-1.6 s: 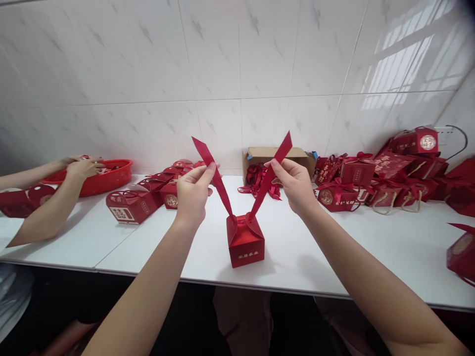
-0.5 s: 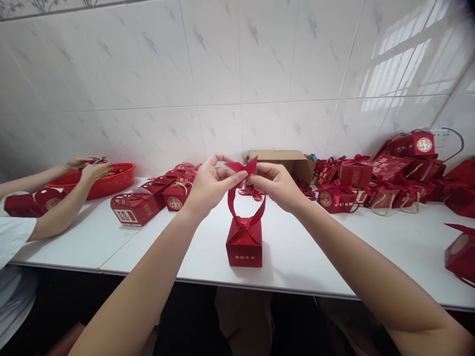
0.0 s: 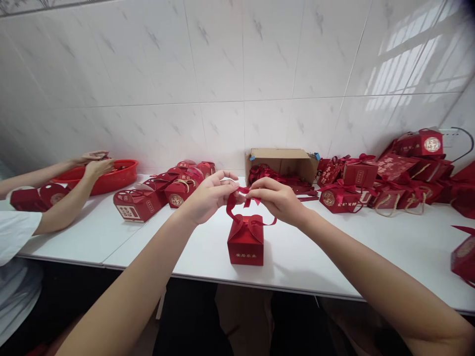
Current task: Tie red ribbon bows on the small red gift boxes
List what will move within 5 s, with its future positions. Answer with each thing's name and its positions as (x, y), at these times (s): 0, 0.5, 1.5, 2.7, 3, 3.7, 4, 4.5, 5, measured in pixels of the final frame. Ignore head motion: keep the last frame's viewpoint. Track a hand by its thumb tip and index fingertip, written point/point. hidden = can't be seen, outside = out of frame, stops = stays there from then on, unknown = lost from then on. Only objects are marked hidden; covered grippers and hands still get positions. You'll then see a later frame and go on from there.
red satin ribbon: (243, 196) (248, 192) (249, 231) (252, 232) (250, 230) (251, 232) stops
left hand: (241, 184)/(237, 181) (225, 189)/(224, 173) (240, 226)/(232, 232) (240, 226)/(223, 238) (223, 214)/(225, 230) (240, 229)/(236, 242) (233, 231)/(221, 246) (228, 225)/(222, 245) (232, 243)/(231, 250)
right hand: (258, 194)/(245, 200) (275, 185)/(266, 184) (260, 220)/(268, 240) (266, 234)/(271, 243) (315, 214)/(314, 219) (266, 236)/(271, 245) (273, 230)/(287, 243) (276, 231)/(287, 245) (277, 229)/(280, 243)

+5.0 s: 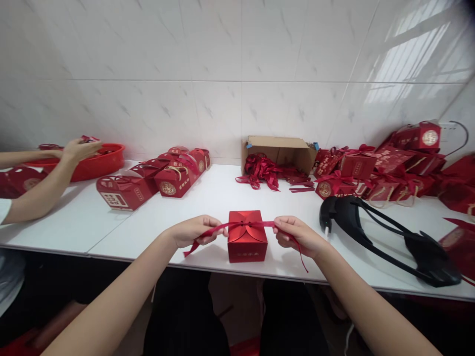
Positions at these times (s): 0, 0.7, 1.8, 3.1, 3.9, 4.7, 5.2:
red satin ribbon: (247, 224) (246, 224) (242, 215) (239, 216) (243, 216) stops
left hand: (225, 234)/(225, 241) (227, 216)/(227, 218) (242, 211)/(242, 201) (240, 205)/(239, 212) (238, 217)/(233, 222) (240, 217)/(236, 216) (245, 217)/(243, 217)
right hand: (274, 220)/(275, 234) (269, 226)/(277, 239) (244, 214)/(244, 221) (245, 219)/(242, 220) (244, 213)/(246, 214) (246, 220)/(244, 223) (246, 213)/(240, 220)

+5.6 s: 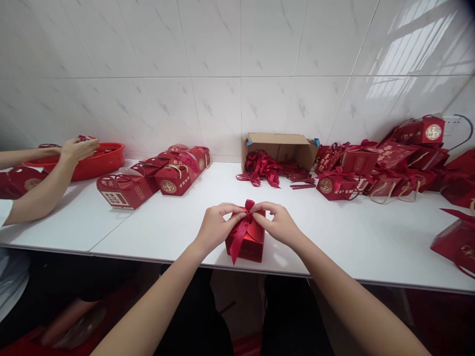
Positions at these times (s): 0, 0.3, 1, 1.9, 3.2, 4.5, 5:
red satin ribbon: (247, 215) (248, 215) (246, 220) (247, 222) (249, 224) (251, 224) (252, 218)
left hand: (245, 214)/(247, 214) (243, 213)/(246, 217) (237, 214)/(240, 217) (249, 219)/(240, 231) (253, 223)/(244, 223) (250, 225)/(239, 226) (248, 218)/(249, 218)
right hand: (256, 215)/(249, 216) (257, 217)/(252, 196) (259, 219)/(255, 224) (260, 223)/(243, 233) (262, 223)/(252, 235) (259, 218)/(254, 216) (258, 216)/(258, 217)

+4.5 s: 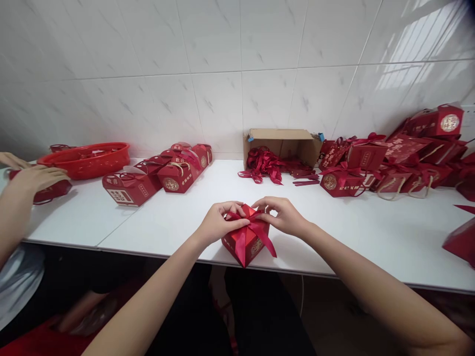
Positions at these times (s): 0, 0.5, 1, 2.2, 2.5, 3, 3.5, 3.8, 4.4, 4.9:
small square red gift box: (246, 239) (247, 238) (249, 239) (247, 239) (247, 238) (256, 231) (313, 181) stops
red satin ribbon: (249, 221) (250, 215) (252, 217) (251, 220) (251, 218) (256, 211) (316, 170) stops
red gift box with gold rope handles: (177, 176) (177, 176) (177, 176) (177, 176) (177, 176) (177, 176) (177, 176) (177, 176) (180, 174) (197, 184)
left hand: (249, 222)/(238, 223) (247, 214)/(248, 215) (251, 216)/(247, 219) (249, 219)/(237, 226) (251, 217)/(243, 216) (236, 205)/(232, 199) (196, 199)/(181, 187) (181, 199)/(164, 192) (191, 176)/(171, 164) (202, 185)/(196, 179)
right hand: (258, 215)/(253, 213) (257, 213)/(258, 213) (259, 211)/(261, 213) (256, 214)/(259, 218) (259, 213)/(261, 216) (267, 235)/(260, 207) (291, 200)/(307, 179) (264, 246)/(263, 228) (238, 269)/(236, 250) (238, 271)/(236, 250)

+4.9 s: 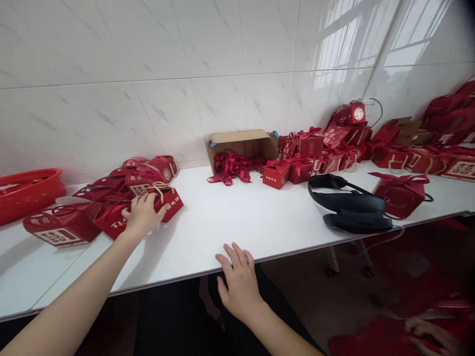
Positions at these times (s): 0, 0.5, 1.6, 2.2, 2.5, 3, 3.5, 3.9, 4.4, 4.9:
red gift box with gold rope handles: (161, 203) (216, 232) (222, 228) (221, 220) (217, 215) (217, 213) (206, 209) stops
red satin ribbon: hidden hidden hidden hidden (249, 176) (256, 140) (218, 175) (227, 179) (221, 175) (233, 207)
left hand: (169, 202)/(160, 197) (213, 243)/(217, 224) (222, 228)/(222, 208) (216, 206)/(210, 203) (213, 197)/(210, 194) (217, 208)/(213, 199) (235, 210)/(235, 198) (204, 203)/(209, 212) (167, 197)/(175, 202) (203, 198)/(201, 201)
right hand: (220, 279)/(216, 259) (240, 243)/(241, 221) (247, 181)/(250, 178) (246, 184)/(249, 180) (244, 179)/(247, 176) (263, 120)/(255, 127) (218, 151)/(227, 168) (239, 150)/(252, 159) (244, 156)/(260, 153) (193, 193)/(190, 194)

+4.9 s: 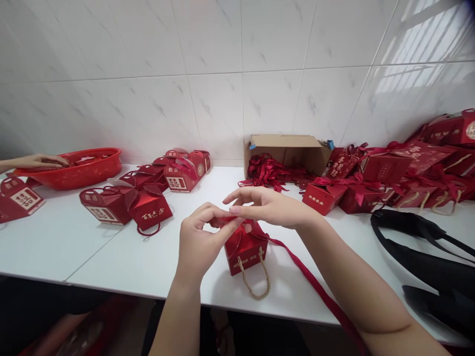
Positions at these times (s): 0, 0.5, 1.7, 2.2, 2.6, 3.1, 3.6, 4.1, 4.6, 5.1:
red satin ribbon: (278, 243) (276, 230) (260, 241) (254, 227) (261, 241) (263, 242) (248, 221) (255, 228) (252, 223) (250, 226)
left hand: (239, 218)/(235, 221) (236, 218)/(237, 218) (230, 215)/(234, 218) (221, 224)/(221, 224) (213, 227)/(217, 212) (216, 216)/(219, 226) (178, 239)/(170, 240) (231, 223)/(222, 238) (229, 221)/(207, 230) (216, 230)/(212, 233)
right hand: (230, 214)/(224, 209) (247, 209)/(260, 215) (237, 216)/(243, 222) (319, 151)/(302, 174) (228, 213)/(228, 219) (223, 220)/(226, 230) (264, 206)/(266, 212) (270, 227)/(282, 239) (285, 222)/(279, 227) (281, 232)/(273, 223)

